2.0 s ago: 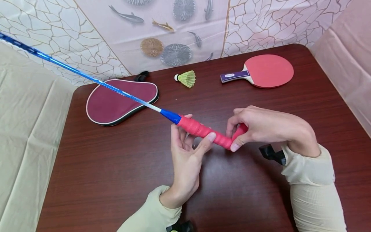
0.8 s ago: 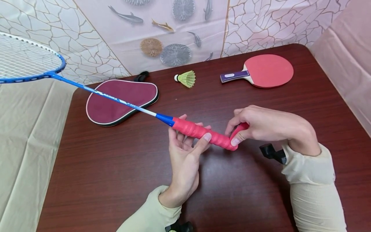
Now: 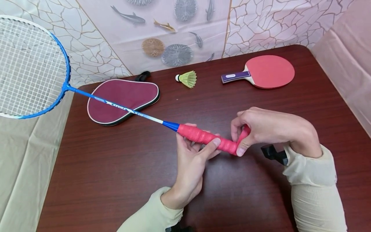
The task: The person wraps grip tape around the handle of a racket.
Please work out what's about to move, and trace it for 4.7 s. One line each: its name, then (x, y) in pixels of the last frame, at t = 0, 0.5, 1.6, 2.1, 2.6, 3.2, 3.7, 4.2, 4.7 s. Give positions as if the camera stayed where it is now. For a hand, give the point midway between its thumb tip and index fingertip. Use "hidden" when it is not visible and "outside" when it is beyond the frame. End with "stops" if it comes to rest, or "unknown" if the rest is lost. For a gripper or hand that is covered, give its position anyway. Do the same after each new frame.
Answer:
blue badminton racket: (118, 106) (113, 106) (119, 109) (113, 114) (121, 104) (115, 116) (114, 119) (113, 119) (114, 116)
right hand: (240, 148) (238, 144) (244, 148) (241, 145) (247, 148) (245, 146) (245, 141) (251, 145) (251, 159)

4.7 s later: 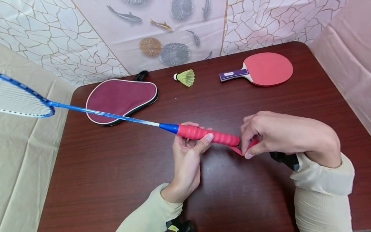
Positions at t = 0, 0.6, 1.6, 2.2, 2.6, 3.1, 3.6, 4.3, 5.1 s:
blue badminton racket: (111, 115) (114, 111) (123, 83) (121, 79) (118, 91) (121, 96) (118, 97) (113, 103) (109, 108)
red grip tape: (211, 136) (213, 138) (218, 137) (215, 135) (219, 139) (217, 137) (212, 132) (209, 129) (207, 129)
left hand: (208, 130) (210, 130) (213, 129) (212, 129) (216, 132) (214, 130) (209, 124) stops
right hand: (249, 157) (246, 136) (245, 150) (245, 150) (247, 152) (248, 148) (245, 142) (242, 139) (241, 130)

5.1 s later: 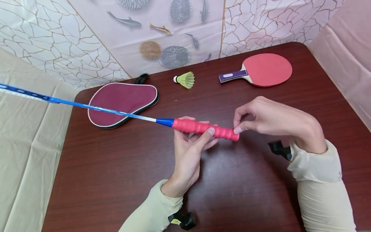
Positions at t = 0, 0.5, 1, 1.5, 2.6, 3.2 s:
blue badminton racket: (109, 111) (107, 118) (103, 123) (101, 125) (106, 118) hidden
red grip tape: (206, 130) (206, 129) (203, 127) (201, 126) (203, 117) hidden
left hand: (206, 124) (206, 125) (202, 123) (199, 121) (198, 111) unknown
right hand: (240, 131) (242, 128) (237, 129) (238, 131) (242, 120) unknown

